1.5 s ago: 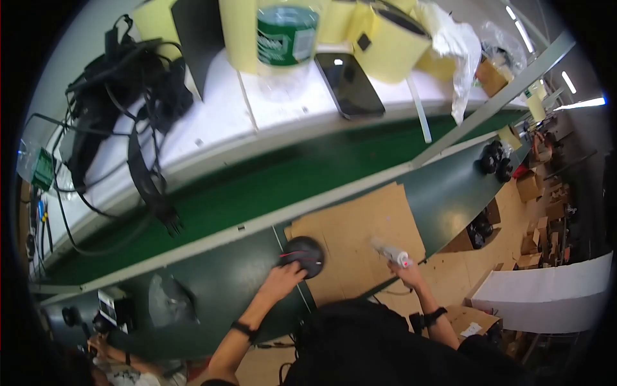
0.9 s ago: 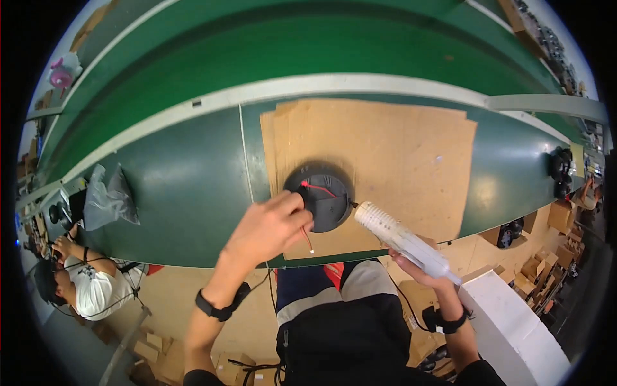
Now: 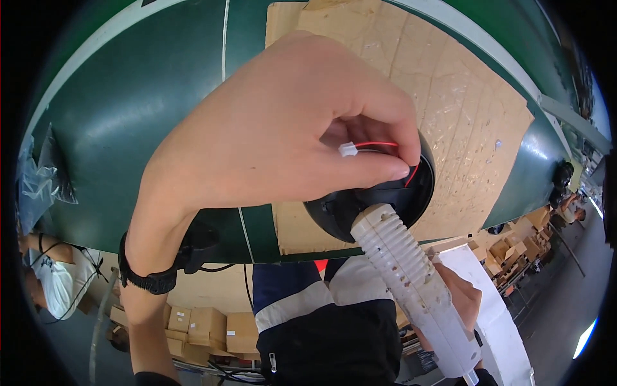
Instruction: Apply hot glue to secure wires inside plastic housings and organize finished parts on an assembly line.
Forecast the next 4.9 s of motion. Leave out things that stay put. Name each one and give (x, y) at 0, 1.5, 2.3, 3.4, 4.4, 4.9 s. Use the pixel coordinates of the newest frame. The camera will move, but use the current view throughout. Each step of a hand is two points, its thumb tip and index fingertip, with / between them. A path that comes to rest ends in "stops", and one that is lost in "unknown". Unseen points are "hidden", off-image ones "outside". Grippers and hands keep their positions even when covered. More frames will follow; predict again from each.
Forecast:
white hot glue gun: (416, 288) (421, 288) (421, 297) (442, 292) stops
round black plastic housing with wires: (371, 188) (359, 175) (367, 178) (371, 192) (370, 192) (374, 174)
left hand: (384, 167)/(399, 153) (309, 265)/(329, 257) (316, 166)/(348, 152) (426, 172)/(440, 170) (434, 179)/(450, 177) (345, 248)/(369, 239)
right hand: (406, 309)/(415, 287) (407, 311)/(421, 293) (403, 319)/(417, 300) (423, 311)/(433, 291) (420, 309)/(438, 287) (428, 304)/(439, 292)

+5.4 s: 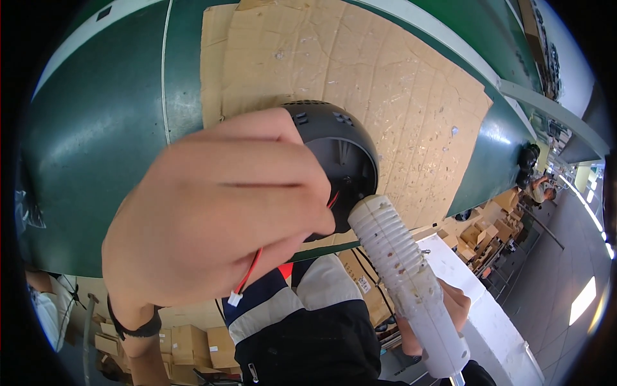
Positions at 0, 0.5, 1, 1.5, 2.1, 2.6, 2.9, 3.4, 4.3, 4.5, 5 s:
white hot glue gun: (410, 285) (404, 287) (403, 279) (410, 287) (413, 284) (419, 286) (411, 290) (409, 292) (444, 268) (453, 270) (522, 305)
round black plastic housing with wires: (313, 169) (310, 173) (311, 174) (314, 176) (310, 169) (311, 171) (310, 171) (310, 172) (309, 173) (307, 172) (321, 182)
left hand: (287, 237)/(312, 227) (306, 182)/(342, 178) (312, 171)/(352, 171) (323, 167)/(359, 165) (282, 271)/(295, 259) (291, 177)/(305, 173) (293, 163)/(314, 153) (283, 169)/(299, 157) (281, 163)/(295, 146) (272, 156)/(287, 113) (274, 165)/(282, 105)
right hand: (400, 301)/(407, 285) (391, 310)/(399, 283) (382, 304)/(396, 277) (394, 321)/(399, 295) (402, 316)/(408, 286) (393, 315)/(406, 288) (391, 317)/(398, 300) (376, 318)/(404, 301) (445, 300)/(413, 275) (451, 313)/(418, 297) (494, 325)/(481, 316)

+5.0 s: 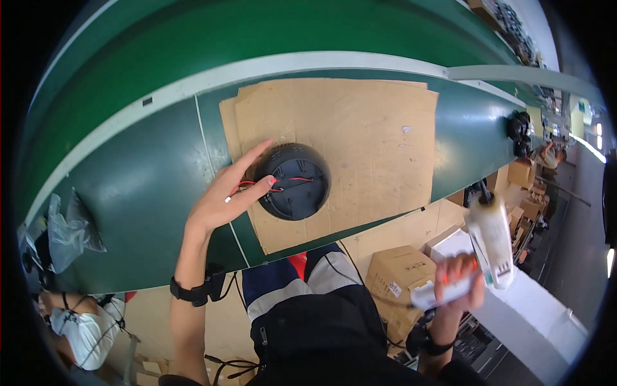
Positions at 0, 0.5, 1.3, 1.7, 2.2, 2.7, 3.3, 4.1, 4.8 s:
white hot glue gun: (488, 243) (392, 202) (447, 246) (457, 233) (431, 177) (402, 176) (411, 175) (410, 148) (450, 168)
round black plastic housing with wires: (292, 181) (284, 231) (473, 129) (511, 126) stops
left hand: (271, 180)/(271, 148) (226, 202)/(233, 171) (463, 118)/(447, 99) (422, 162)/(424, 153) (245, 226)/(225, 219) (281, 210)/(283, 210) (288, 203)/(280, 200) (281, 189)/(261, 203) (291, 198)/(268, 211)
right hand: (465, 267)/(449, 260) (389, 212)/(388, 211) (444, 253)/(442, 247) (454, 241)/(450, 235) (434, 193)/(430, 185) (402, 190)/(404, 190) (407, 188)/(407, 189) (407, 170)/(411, 166) (446, 181)/(442, 184)

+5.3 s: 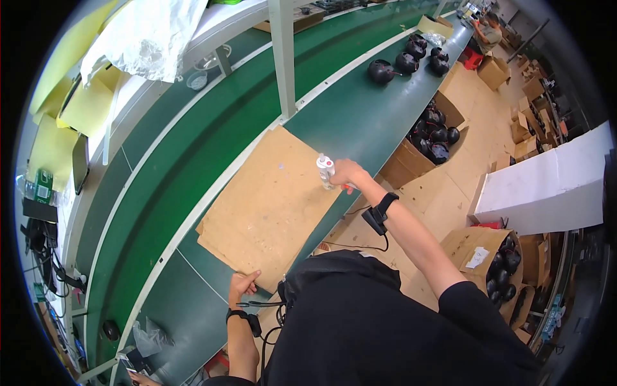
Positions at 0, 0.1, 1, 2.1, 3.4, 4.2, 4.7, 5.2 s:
white hot glue gun: (327, 170) (330, 169) (328, 180) (321, 185) (336, 188) (331, 186) (340, 180) (345, 174)
right hand: (334, 182)/(340, 183) (335, 182)/(340, 183) (333, 195)/(342, 190) (332, 202)/(335, 200) (335, 201)/(340, 202) (329, 200)/(338, 196) (341, 190)/(345, 189) (345, 186)/(349, 183)

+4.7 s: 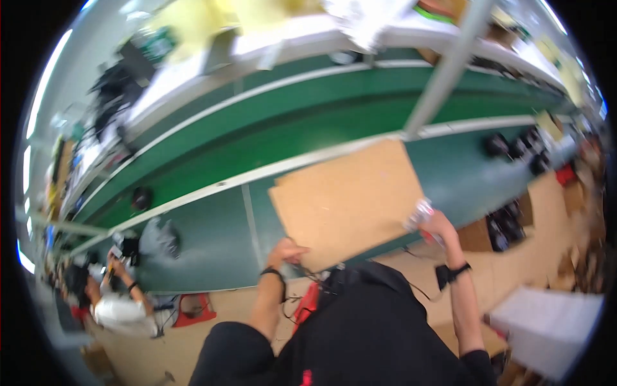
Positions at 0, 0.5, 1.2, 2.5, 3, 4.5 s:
white hot glue gun: (420, 215) (427, 212) (422, 212) (422, 228) (425, 246) (391, 239)
round black plastic housing with wires: (141, 199) (141, 199) (141, 199) (141, 199) (151, 189) (316, 225)
left hand: (310, 249)/(298, 258) (306, 248)/(292, 256) (307, 251)/(293, 259) (241, 236)/(242, 240) (162, 202)/(151, 194) (299, 222)/(296, 198)
right hand: (417, 224)/(420, 225) (422, 223)/(425, 222) (419, 222)/(422, 221) (416, 238)/(419, 236) (414, 255)/(417, 258) (385, 251)/(390, 247)

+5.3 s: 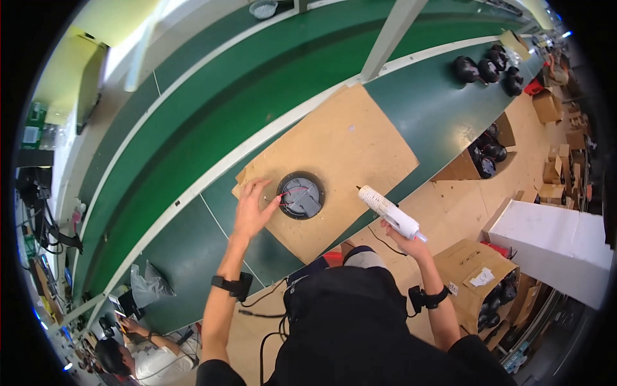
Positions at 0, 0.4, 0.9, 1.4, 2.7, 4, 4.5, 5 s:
white hot glue gun: (390, 213) (375, 224) (359, 228) (362, 226) (367, 228) (361, 226) (360, 228) (366, 233)
left hand: (279, 198)/(267, 180) (293, 199)/(294, 192) (311, 179)/(313, 177) (315, 176)/(316, 176) (311, 176)/(309, 175) (292, 199)/(295, 191) (293, 188)/(293, 174) (282, 216)/(276, 203)
right hand: (386, 229)/(383, 221) (369, 237)/(366, 228) (351, 239)/(353, 229) (355, 240)/(358, 230) (361, 242)/(367, 234) (356, 243)/(359, 232) (354, 243)/(357, 231) (358, 247)/(360, 234)

